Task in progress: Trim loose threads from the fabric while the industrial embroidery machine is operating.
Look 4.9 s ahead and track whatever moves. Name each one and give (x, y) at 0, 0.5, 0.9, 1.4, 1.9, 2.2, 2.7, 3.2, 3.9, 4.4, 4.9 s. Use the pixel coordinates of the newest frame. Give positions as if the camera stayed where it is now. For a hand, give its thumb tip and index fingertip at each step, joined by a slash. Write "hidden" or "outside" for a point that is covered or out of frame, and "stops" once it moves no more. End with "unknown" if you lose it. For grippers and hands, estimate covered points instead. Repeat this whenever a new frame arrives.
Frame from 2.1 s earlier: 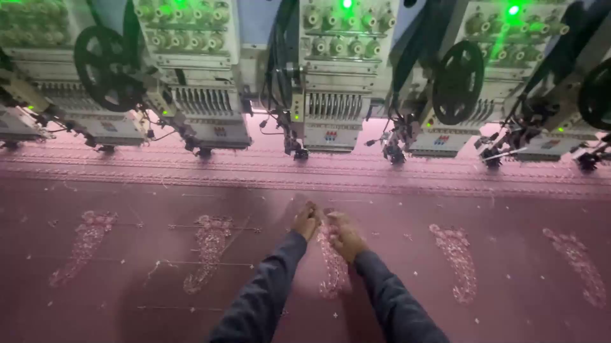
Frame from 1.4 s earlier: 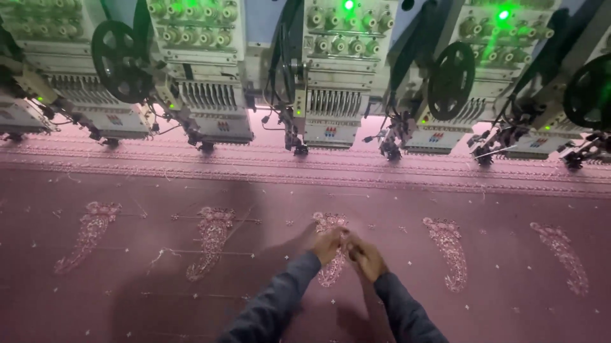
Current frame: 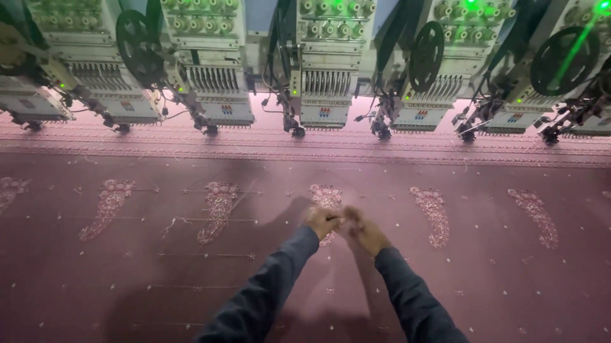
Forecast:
left hand: (343, 218)/(346, 214) (333, 277)/(336, 276) (329, 290)/(332, 277) (299, 275)/(294, 286) (284, 311)/(327, 308) (312, 288)/(327, 276) (323, 278)/(321, 274) (318, 259)/(317, 256) (331, 255)/(322, 252) (325, 262)/(321, 262) (328, 248)/(320, 235)
right hand: (349, 223)/(346, 210) (353, 267)/(348, 279) (334, 304)/(335, 293) (341, 293)/(334, 283) outside/(326, 330) (308, 340)/(308, 301) (325, 321)/(312, 304) (347, 259)/(343, 258) (339, 255)/(339, 254) (338, 255)/(337, 252) (347, 265)/(345, 261)

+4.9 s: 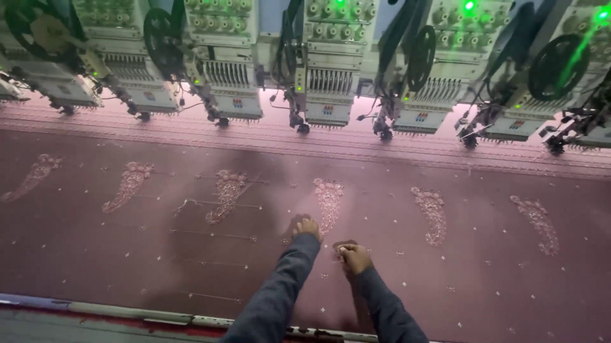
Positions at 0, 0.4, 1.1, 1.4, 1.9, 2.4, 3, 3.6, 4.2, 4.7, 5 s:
tangled wad of pink threads: (342, 251) (325, 233) (321, 238) (319, 255) (293, 262) (317, 279) (344, 297) (316, 285) (352, 288) (317, 296) (315, 288)
left hand: (321, 232)/(314, 220) (325, 232)/(317, 236) (313, 259)/(318, 239) (281, 261)/(295, 252) (268, 266)/(280, 254) (290, 269)/(300, 259) (330, 294)/(342, 296) (312, 274)/(315, 276) (336, 299)/(338, 294) (318, 274)/(315, 282) (312, 281)/(314, 281)
right hand: (337, 248)/(335, 245) (323, 226)/(321, 224) (328, 242)/(320, 238) (300, 289)/(301, 260) (277, 296)/(279, 265) (295, 302)/(289, 280) (355, 309)/(349, 295) (319, 303)/(317, 297) (352, 294)/(356, 291) (317, 298)/(312, 300) (317, 289)/(311, 286)

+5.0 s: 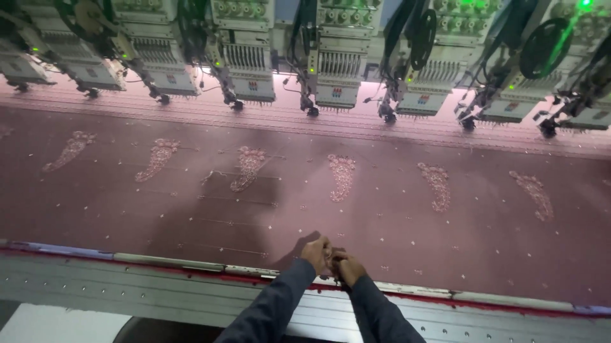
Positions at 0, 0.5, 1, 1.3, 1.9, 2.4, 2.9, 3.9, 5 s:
tangled wad of pink threads: (330, 259) (323, 247) (281, 284) (255, 318) (254, 331) outside hidden hidden hidden
left hand: (328, 253)/(330, 252) (323, 236)/(322, 234) (282, 271)/(283, 265) (245, 310)/(258, 300) (245, 325)/(251, 320) (258, 299)/(261, 296) (311, 276)/(312, 271) (337, 197)/(337, 188) (340, 164)/(329, 158)
right hand: (332, 261)/(326, 259) (338, 255)/(327, 245) (282, 295)/(272, 273) (266, 322)/(261, 311) (268, 335)/(262, 322) outside/(262, 322) (316, 293)/(311, 281) (353, 213)/(355, 200) (357, 169)/(364, 167)

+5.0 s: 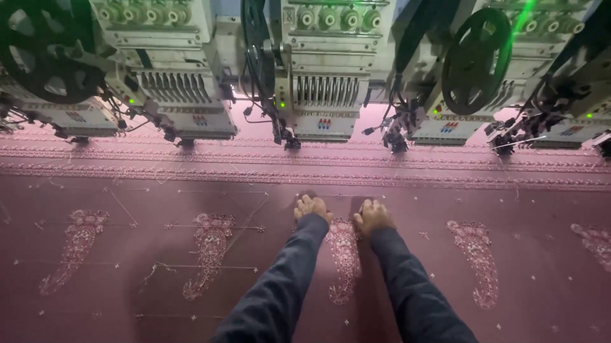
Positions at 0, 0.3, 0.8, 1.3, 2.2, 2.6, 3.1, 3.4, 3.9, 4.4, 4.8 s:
left hand: (331, 216)/(317, 206) (324, 210)/(311, 201) (327, 223)/(327, 224) (313, 218)/(313, 219) (312, 220)/(312, 219) (309, 210)/(310, 212) (311, 242)/(320, 240) (314, 241)/(319, 237) (310, 238)/(315, 234) (265, 217)/(254, 216) (278, 212)/(267, 214)
right hand: (355, 216)/(364, 213) (361, 214)/(363, 209) (366, 234)/(358, 232) (353, 208)/(365, 196) (357, 195)/(359, 193) (351, 214)/(348, 212) (325, 210)/(335, 198) (309, 207)/(322, 194) (328, 201)/(325, 197) (326, 224)/(318, 227) (322, 227)/(313, 230)

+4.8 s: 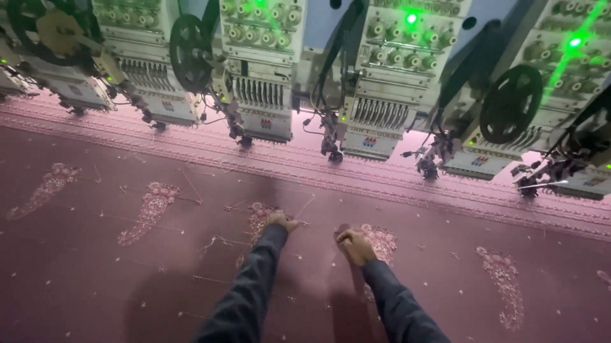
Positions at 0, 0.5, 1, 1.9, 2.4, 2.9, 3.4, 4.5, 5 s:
thin pink thread strands: (304, 208) (307, 202) (309, 209) (317, 234) (344, 255) (410, 274) (322, 286) outside outside
left hand: (303, 219)/(292, 219) (296, 221)/(292, 222) (296, 230)/(295, 232) (301, 234)/(300, 240) (333, 263)/(337, 262) (395, 256)/(400, 259) (316, 246)/(324, 242) (289, 338)/(288, 339) (269, 319)/(269, 319)
right hand: (345, 237)/(336, 238) (308, 191)/(306, 194) (312, 195)/(307, 191) (328, 228)/(326, 224) (356, 247)/(359, 248) (428, 270)/(427, 264) (324, 302)/(320, 308) outside outside

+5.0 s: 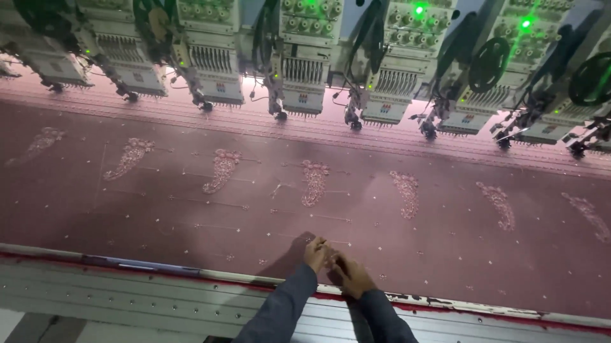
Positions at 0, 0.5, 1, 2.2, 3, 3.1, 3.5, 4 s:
thin pink thread strands: (330, 255) (327, 243) (320, 263) hidden hidden hidden (312, 263) (294, 258)
left hand: (328, 243)/(328, 243) (319, 238)/(319, 241) (314, 264)/(312, 262) (310, 267)/(311, 268) (310, 269)/(316, 263) (310, 267)/(317, 260) (303, 268)/(307, 256) (289, 268)/(292, 258)
right hand: (329, 263)/(327, 259) (336, 255)/(331, 255) (325, 263)/(325, 259) (316, 274)/(313, 269) (317, 275)/(319, 267) (317, 276)/(317, 270) (318, 273)/(314, 262) (301, 250)/(298, 259)

